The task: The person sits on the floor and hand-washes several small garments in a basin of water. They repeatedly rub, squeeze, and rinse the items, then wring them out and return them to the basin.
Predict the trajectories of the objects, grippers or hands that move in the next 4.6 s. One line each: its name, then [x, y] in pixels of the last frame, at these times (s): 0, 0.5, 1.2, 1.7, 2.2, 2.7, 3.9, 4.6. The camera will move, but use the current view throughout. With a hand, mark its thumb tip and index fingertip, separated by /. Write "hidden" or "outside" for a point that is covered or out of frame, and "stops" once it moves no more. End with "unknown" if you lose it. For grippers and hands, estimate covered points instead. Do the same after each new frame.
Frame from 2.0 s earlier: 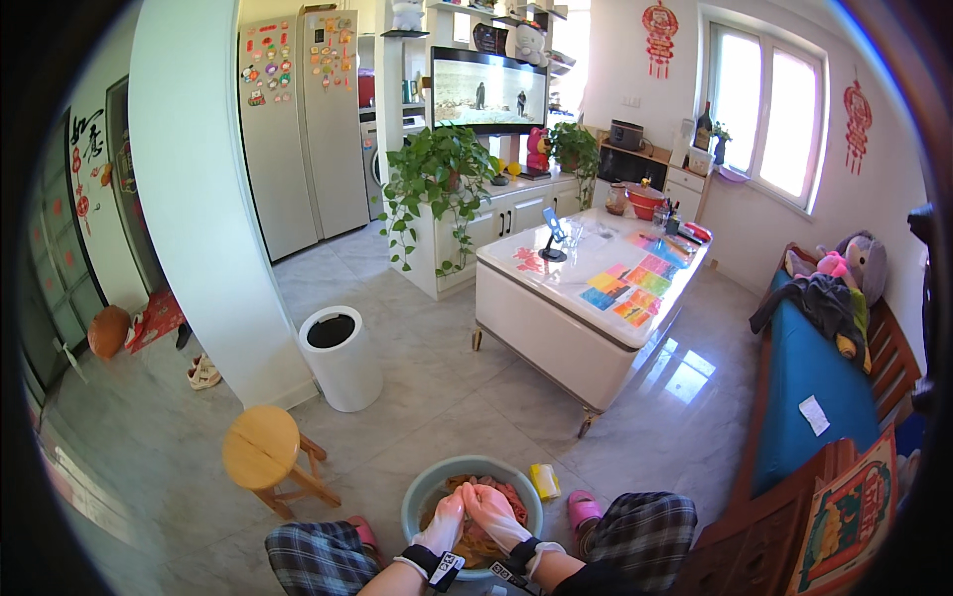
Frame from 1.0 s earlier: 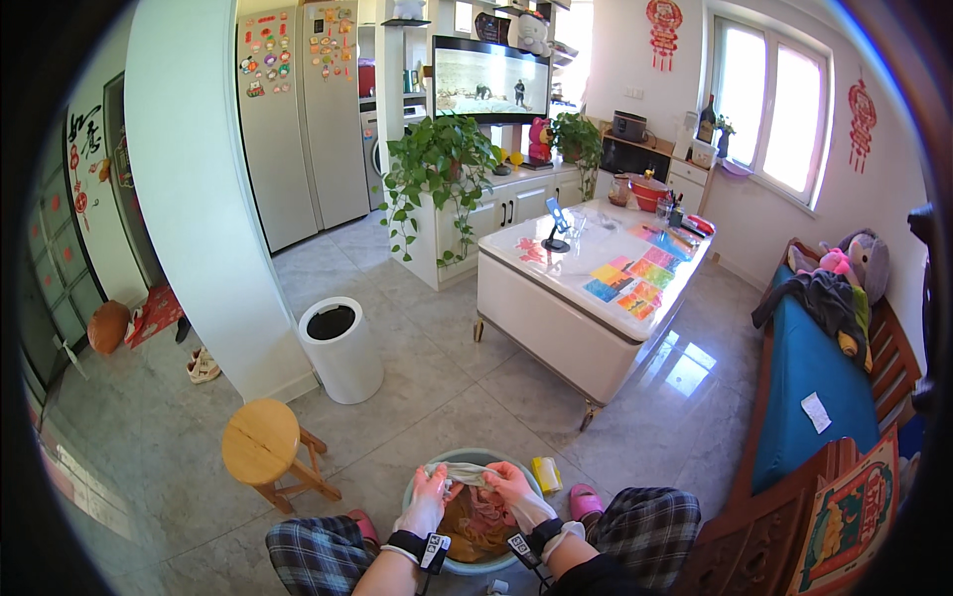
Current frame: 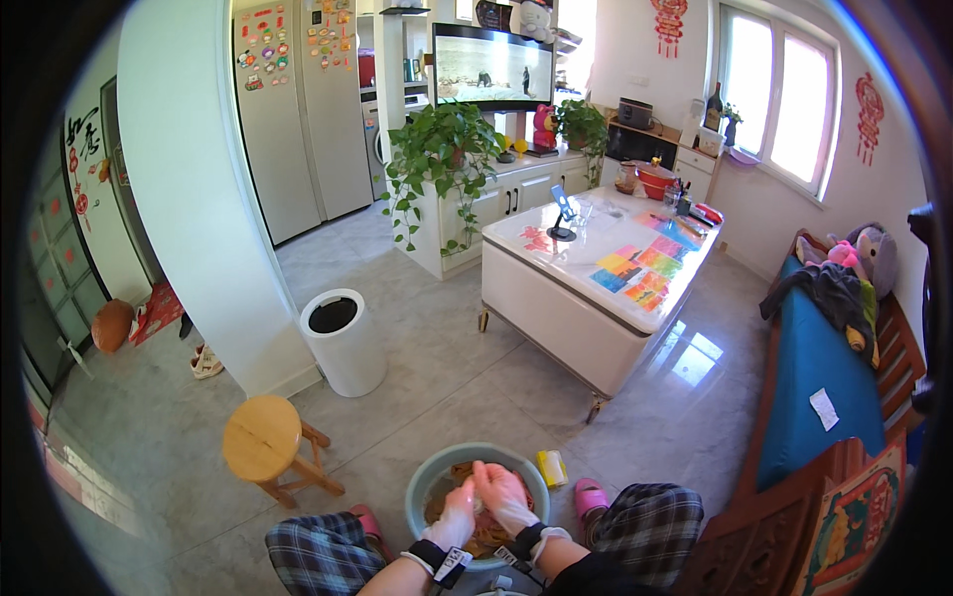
small pale grey-green sock: [475, 498] hidden hidden [475, 490] [468, 442] [481, 464] [478, 452] [461, 470]
left hand: [468, 480]/[483, 483] [467, 476]/[481, 481] [461, 478]/[475, 482] [468, 466]/[480, 469] [471, 441]/[473, 441] [467, 457]/[465, 452] [463, 452]/[462, 425] [454, 445]/[467, 455]
right hand: [472, 471]/[471, 481] [469, 474]/[471, 484] [467, 477]/[467, 486] [477, 467]/[476, 473] [472, 441]/[484, 440] [490, 453]/[494, 455] [489, 437]/[479, 443] [453, 460]/[458, 467]

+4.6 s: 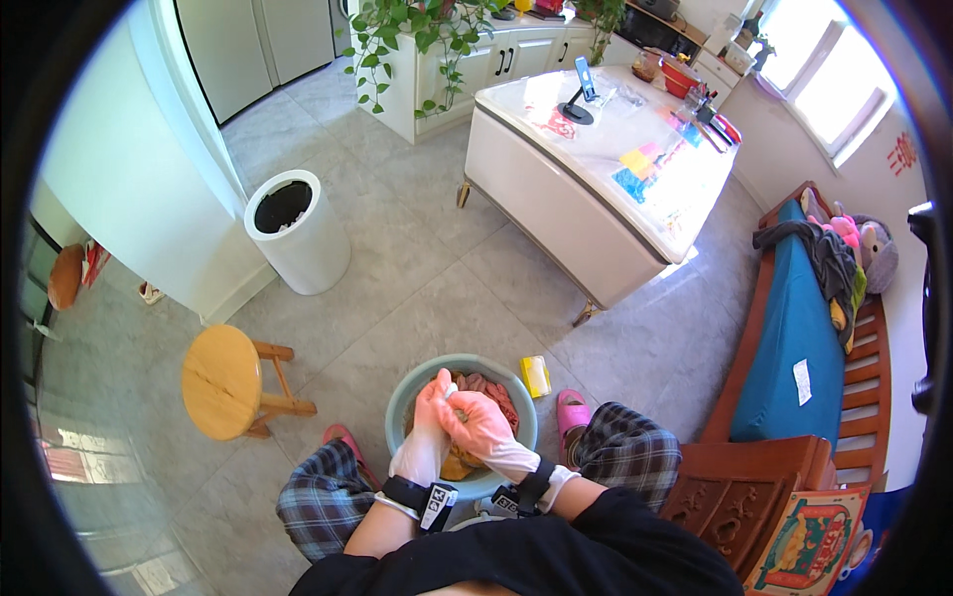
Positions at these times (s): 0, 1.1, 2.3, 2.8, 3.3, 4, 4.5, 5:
small pale grey-green sock: [453, 405] [473, 412] [450, 430] [447, 433] [449, 407] hidden hidden hidden
left hand: [441, 372]/[456, 382] [460, 397]/[473, 408] [436, 426]/[432, 430] [443, 435]/[440, 439] [441, 395]/[451, 401] [451, 419]/[464, 426] [448, 416]/[463, 422] [448, 413]/[464, 417]
right hand: [445, 399]/[450, 403] [467, 386]/[465, 406] [457, 427]/[464, 424] [454, 424]/[459, 419] [442, 414]/[444, 418] [460, 409]/[456, 422] [453, 413]/[455, 414] [458, 408]/[455, 411]

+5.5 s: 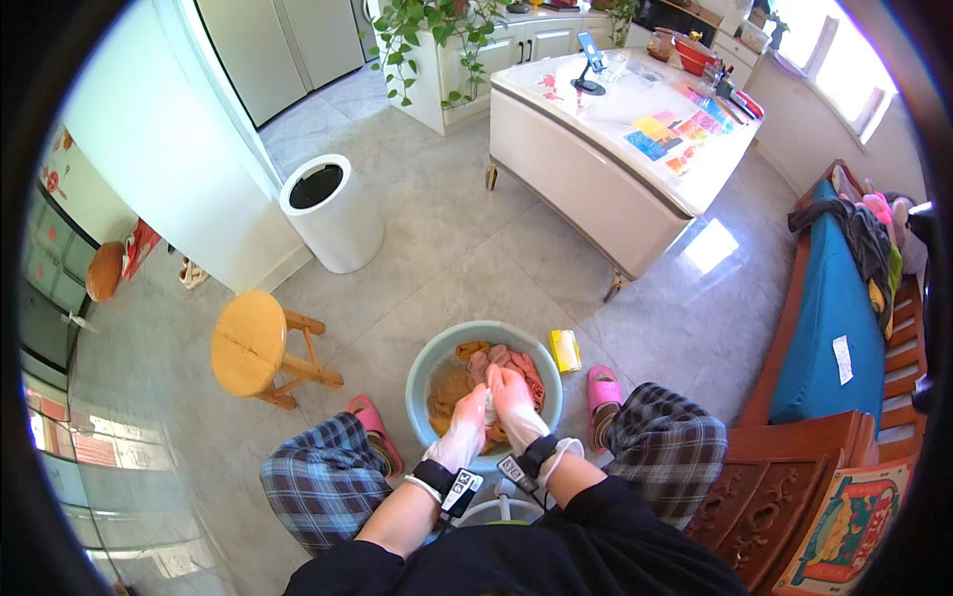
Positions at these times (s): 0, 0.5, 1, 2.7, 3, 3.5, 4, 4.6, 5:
small pale grey-green sock: [488, 405] hidden hidden [487, 399] [492, 400] [492, 381] [473, 359] [488, 365] [467, 401]
left hand: [477, 381]/[489, 391] [468, 374]/[483, 386] [476, 380]/[489, 387] [473, 373]/[489, 378] [481, 379]/[494, 388] [476, 365]/[482, 373] [448, 356]/[445, 337] [464, 374]/[479, 361] [457, 361]/[475, 361]
right hand: [485, 367]/[482, 381] [477, 374]/[476, 386] [487, 370]/[484, 382] [480, 368]/[480, 380] [486, 369]/[486, 383] [496, 355]/[500, 370] [493, 370]/[489, 363] [512, 354]/[510, 345] [451, 392]/[458, 393]

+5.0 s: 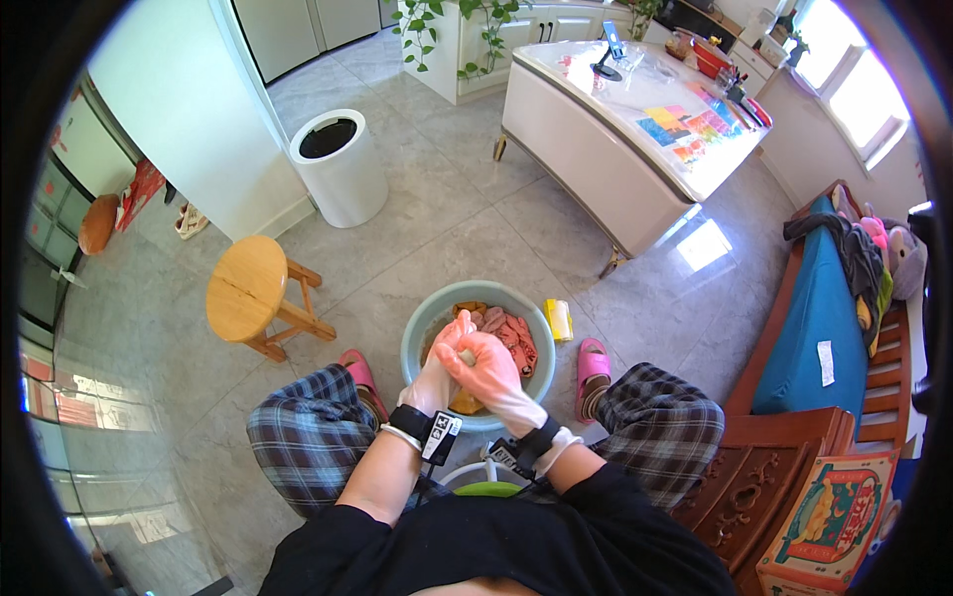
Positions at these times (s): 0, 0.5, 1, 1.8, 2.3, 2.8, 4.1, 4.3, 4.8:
small pale grey-green sock: [466, 355] [489, 357] [483, 355] [476, 353] [470, 371] [477, 368] [493, 358] stops
left hand: [458, 315]/[475, 318] [470, 331]/[480, 347] [475, 340]/[487, 355] [456, 331]/[456, 340] [458, 370]/[450, 369] [465, 363]/[466, 371] [481, 357]/[492, 362] [479, 353]/[490, 358] [475, 347]/[491, 353]
right hand: [453, 342]/[458, 345] [475, 331]/[469, 352] [472, 340]/[468, 358] [490, 348]/[496, 355] [479, 369]/[490, 364] [480, 359]/[486, 355] [474, 339]/[480, 352] [474, 341]/[480, 354] [476, 334]/[489, 340]

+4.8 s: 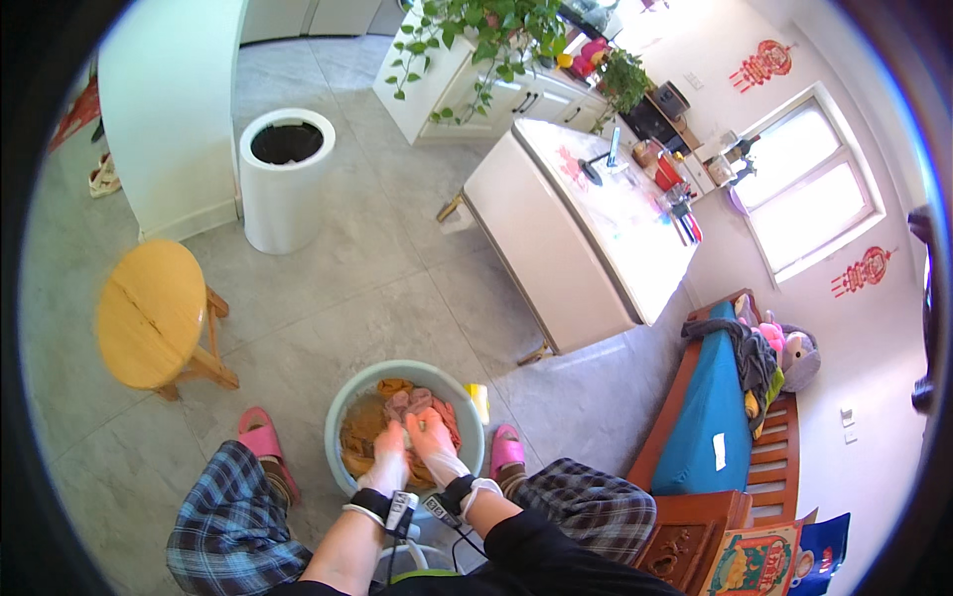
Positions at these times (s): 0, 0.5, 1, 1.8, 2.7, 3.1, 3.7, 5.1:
small pale grey-green sock: [407, 437] [414, 430] [423, 422] [427, 418] [411, 413] [404, 418] [380, 443] [385, 444]
left hand: [390, 421]/[405, 429] [405, 411]/[416, 412] [412, 399]/[428, 406] [411, 408]/[420, 412] [399, 401]/[417, 411] [392, 397]/[409, 413] [375, 443]/[364, 441] [380, 428]/[396, 433]
right hand: [405, 416]/[415, 422] [406, 409]/[416, 417] [428, 399]/[430, 406] [429, 421]/[431, 419] [409, 408]/[415, 409] [407, 410]/[404, 418] [393, 447]/[398, 439] [381, 423]/[382, 443]

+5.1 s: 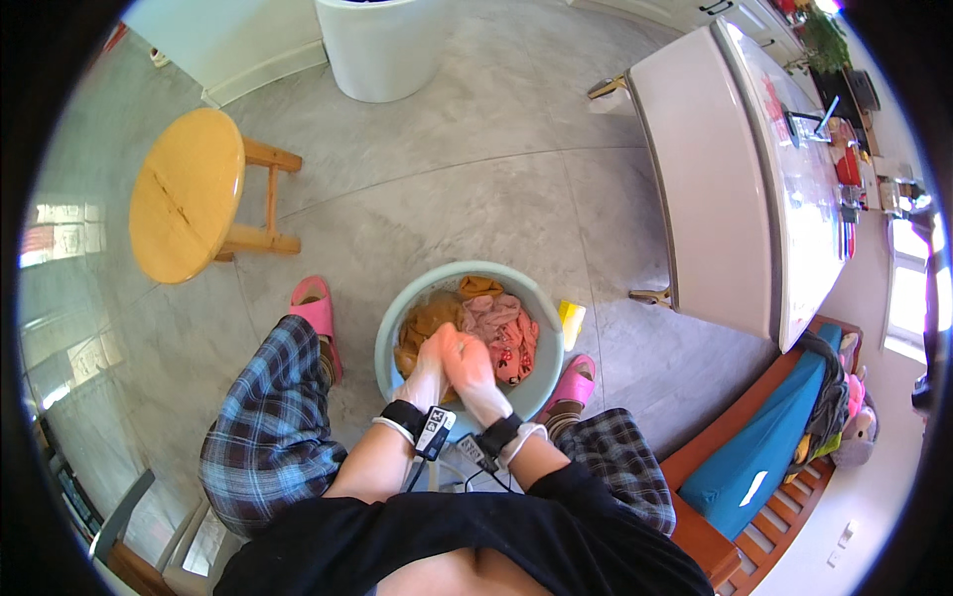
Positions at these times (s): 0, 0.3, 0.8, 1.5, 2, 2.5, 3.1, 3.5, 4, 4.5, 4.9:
small pale grey-green sock: [451, 343] [457, 344] hidden hidden hidden hidden [472, 323] [477, 314] [519, 351] [532, 367] [540, 353]
left hand: [452, 323]/[468, 334] [451, 328]/[466, 338] [473, 337]/[482, 341] [459, 330]/[470, 337] [467, 324]/[476, 333] [458, 324]/[472, 334] [468, 300]/[478, 310] [464, 296]/[474, 302] [488, 325]/[507, 329] [496, 322]/[507, 327] [474, 295]/[490, 297]
right hand: [453, 322]/[449, 339] [455, 325]/[449, 345] [476, 317]/[469, 333] [465, 316]/[461, 328] [464, 312]/[458, 327] [464, 309]/[460, 324] [498, 306]/[481, 312] [495, 312]/[494, 315] [551, 366]/[543, 355] [581, 380]/[567, 372] [604, 363]/[584, 361]

